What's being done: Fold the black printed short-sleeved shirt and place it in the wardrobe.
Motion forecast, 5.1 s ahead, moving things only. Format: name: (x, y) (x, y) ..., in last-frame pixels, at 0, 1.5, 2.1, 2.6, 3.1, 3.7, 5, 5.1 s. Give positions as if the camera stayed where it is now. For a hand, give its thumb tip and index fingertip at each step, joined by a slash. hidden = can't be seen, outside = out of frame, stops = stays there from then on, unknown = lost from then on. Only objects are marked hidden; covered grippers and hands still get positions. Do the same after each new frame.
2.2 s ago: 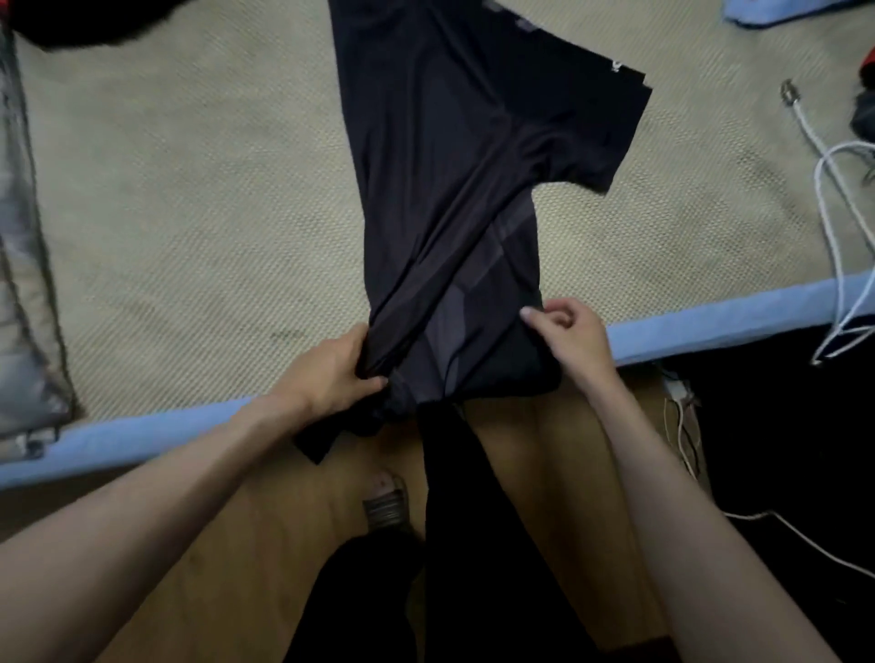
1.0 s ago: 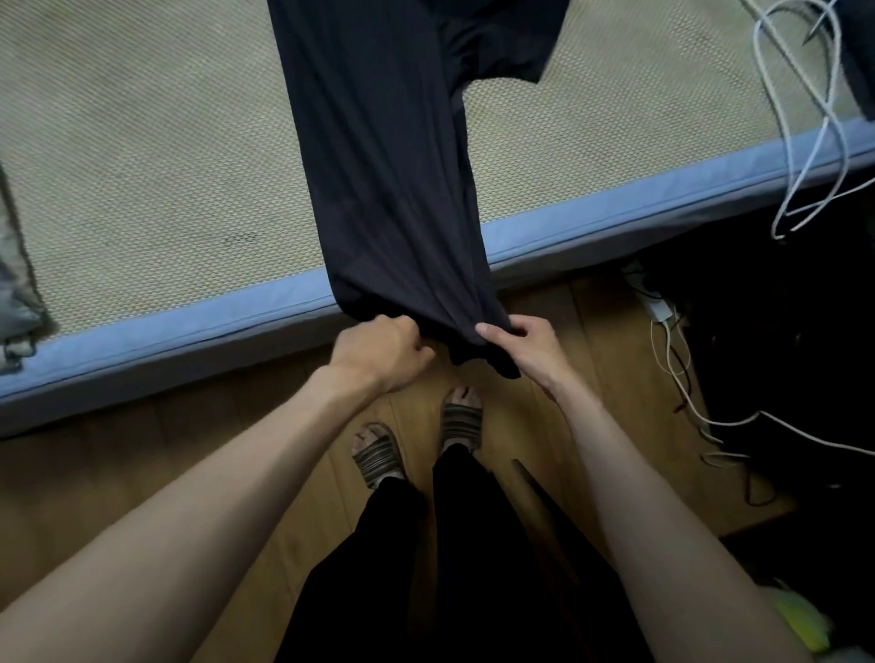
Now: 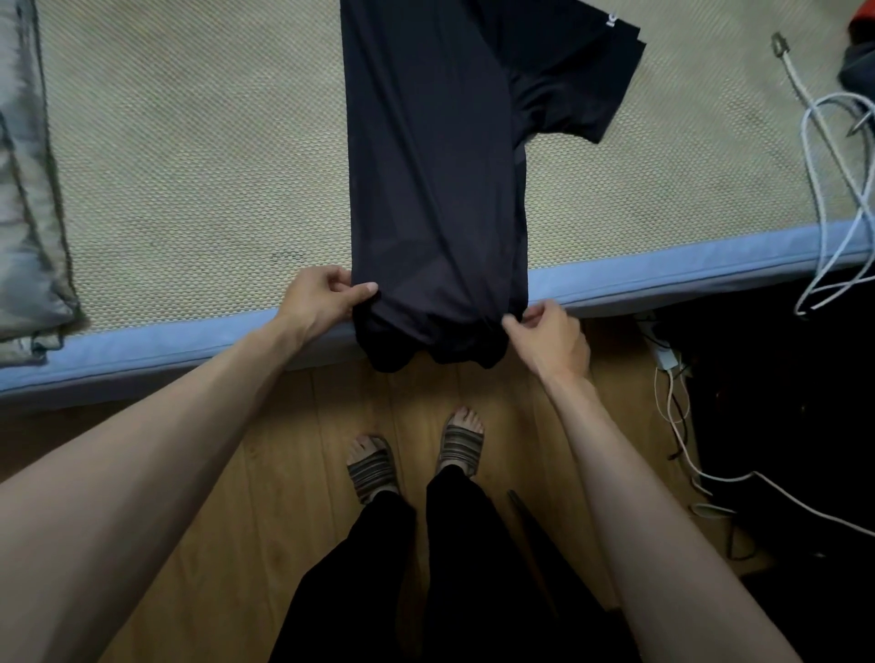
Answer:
black shirt with grey shoulder print: (437, 144) (458, 146) (438, 118) (429, 6) outside (435, 108) (449, 170) (449, 175)
left hand: (375, 287)/(361, 294) (501, 49)/(493, 1) outside outside outside outside (403, 148)/(373, 95) (409, 153)/(374, 121)
right hand: (507, 316)/(525, 316) (593, 47)/(590, 76) outside/(547, 2) outside outside outside (491, 126)/(497, 102) (485, 125)/(500, 120)

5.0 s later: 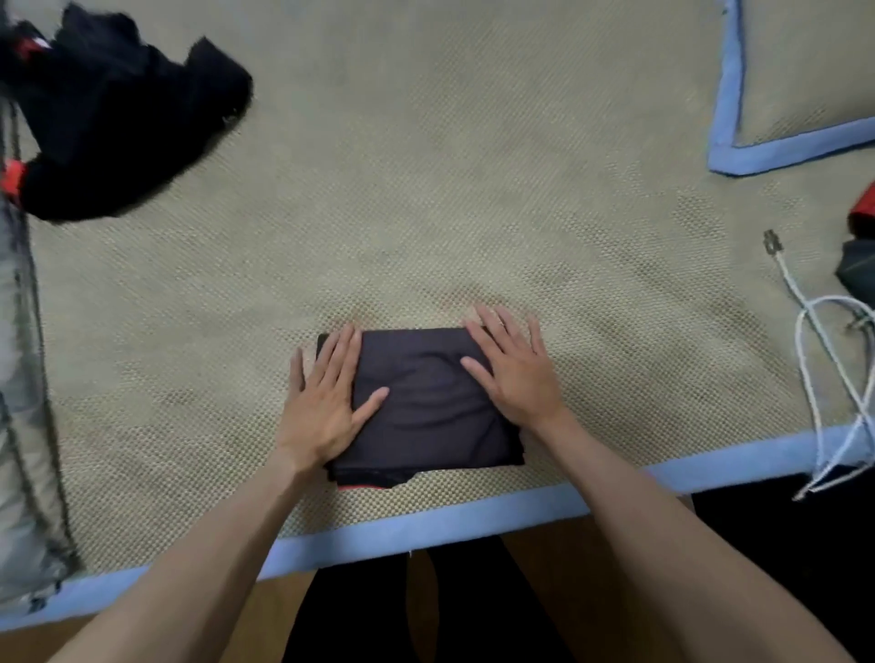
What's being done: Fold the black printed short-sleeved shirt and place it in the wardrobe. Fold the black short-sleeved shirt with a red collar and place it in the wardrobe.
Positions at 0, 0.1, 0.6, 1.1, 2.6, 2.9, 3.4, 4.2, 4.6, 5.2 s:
left hand: (380, 388)/(352, 332) (386, 392)/(354, 346) (831, 518)/(843, 478) unknown
right hand: (468, 358)/(476, 321) (460, 368)/(478, 342) unknown

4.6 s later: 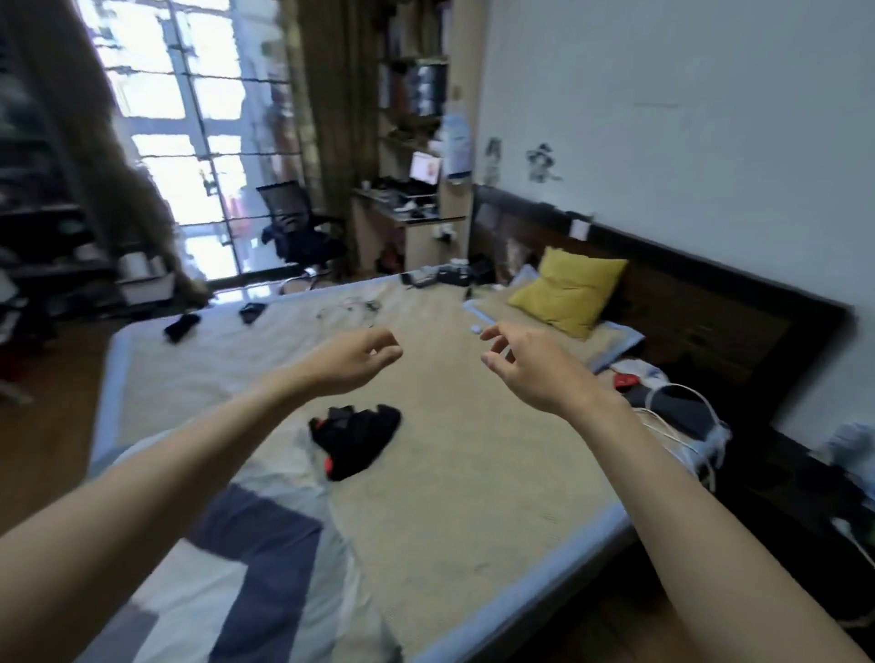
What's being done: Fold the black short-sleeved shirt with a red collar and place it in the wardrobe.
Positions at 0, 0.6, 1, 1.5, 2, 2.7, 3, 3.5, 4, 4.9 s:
black shirt with red collar and red star: (353, 437) (353, 437) (353, 437) (356, 436) (382, 404) (407, 369) (435, 339) (467, 302) (497, 311) (466, 277)
left hand: (399, 349)/(396, 358) (311, 400)/(305, 416) (339, 461)/(340, 463) (351, 469)/(347, 466) (386, 368)/(392, 359) (387, 272)/(383, 258) (402, 257)/(404, 248) (400, 222)/(385, 218) (478, 235)/(473, 222) (463, 111)/(456, 132)
right hand: (481, 354)/(481, 339) (366, 385)/(371, 379) (395, 414)/(397, 411) (427, 467)/(432, 464) (378, 388)/(390, 364) (402, 282)/(401, 286) (414, 250)/(411, 246) (459, 173)/(451, 171) (500, 167)/(502, 171) (562, 156)/(551, 167)

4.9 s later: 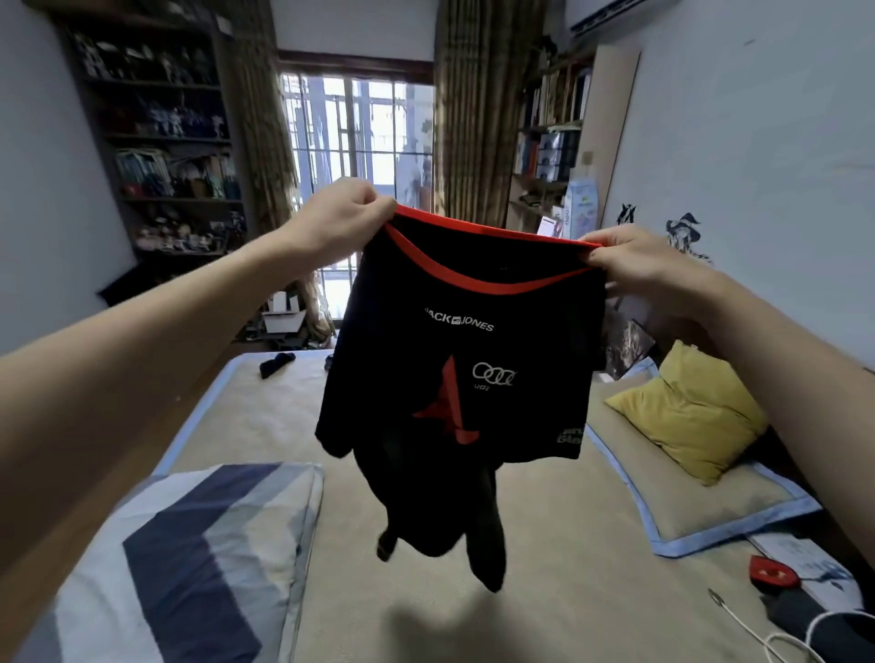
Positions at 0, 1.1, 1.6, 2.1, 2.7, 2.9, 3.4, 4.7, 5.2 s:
black shirt with red collar and red star: (454, 396) (385, 635) outside outside outside outside (402, 635) (425, 660) (420, 649)
left hand: (392, 197)/(381, 224) (250, 303)/(228, 355) outside outside/(354, 655) (378, 594)/(365, 606) (373, 563)/(361, 580) (373, 522)/(367, 531) (453, 643)/(442, 610) outside
right hand: (583, 256)/(562, 271) (529, 315)/(515, 342) outside (559, 620)/(578, 658) (443, 581)/(446, 594) (439, 552)/(443, 565) (426, 513)/(440, 528) (537, 606)/(550, 596) outside

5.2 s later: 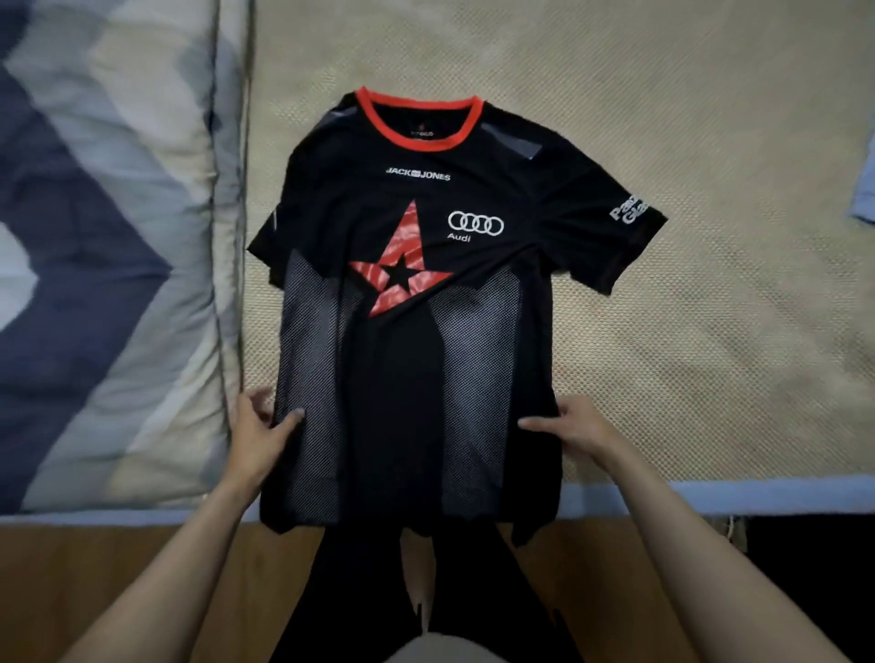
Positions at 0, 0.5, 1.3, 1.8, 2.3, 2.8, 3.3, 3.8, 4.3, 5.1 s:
black shirt with red collar and red star: (417, 314) (415, 332) (387, 320) (358, 318) (390, 312) (443, 325) (477, 311) (488, 314) (484, 306) (489, 319)
left hand: (300, 414)/(279, 405) (272, 412)/(261, 430) (109, 118)/(109, 122) (140, 107)/(143, 110) (292, 145)/(310, 118) (432, 182)/(449, 151) (465, 121)/(445, 125) (461, 147)/(453, 155) (442, 109)/(448, 119) (499, 384)/(477, 360)
right hand: (527, 429)/(531, 425) (545, 442)/(559, 446) (299, 239)/(303, 228) (169, 202)/(209, 179) (402, 211)/(406, 197) (511, 262)/(518, 258) (629, 193)/(618, 214) (604, 231)/(610, 228) (607, 230)/(616, 228) (563, 301)/(571, 303)

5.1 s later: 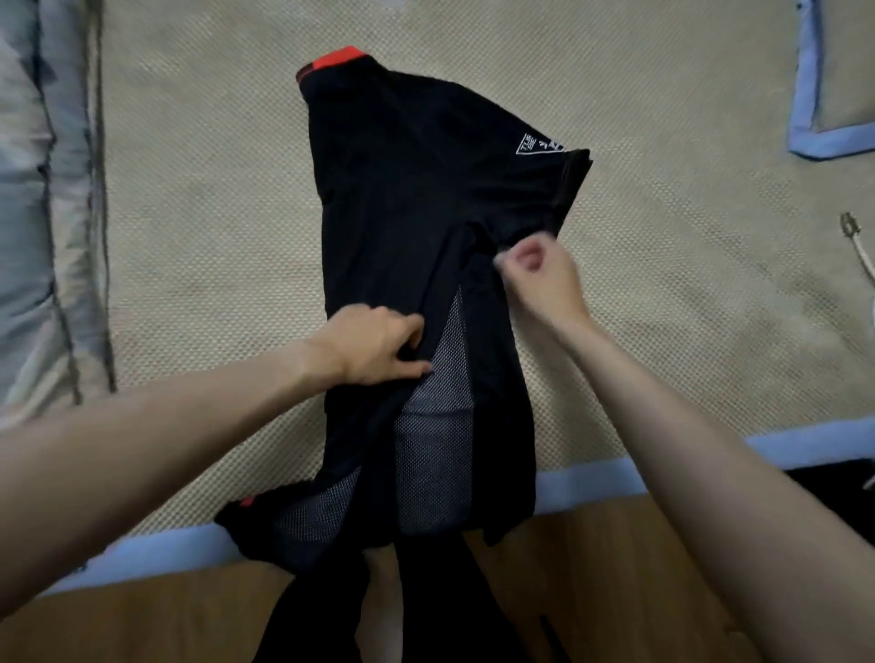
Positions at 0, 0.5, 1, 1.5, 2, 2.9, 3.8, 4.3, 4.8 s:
black shirt with red collar and red star: (417, 287) (401, 341) (424, 366) (436, 378) (443, 338) (427, 323) (430, 270) (426, 269) (428, 260)
left hand: (436, 363)/(410, 339) (430, 409)/(436, 415) (394, 555)/(389, 556) (471, 627)/(482, 617) (401, 513)/(382, 478) (464, 250)/(458, 234) (403, 74)/(396, 75) (378, 73)/(373, 73) (388, 55)/(379, 42)
right hand: (501, 258)/(511, 260) (387, 457)/(369, 439) (430, 463)/(438, 459) (496, 518)/(493, 510) (513, 532)/(541, 550) (488, 330)/(496, 333) (571, 146)/(580, 157) (594, 135)/(592, 146) (564, 173)/(594, 171)

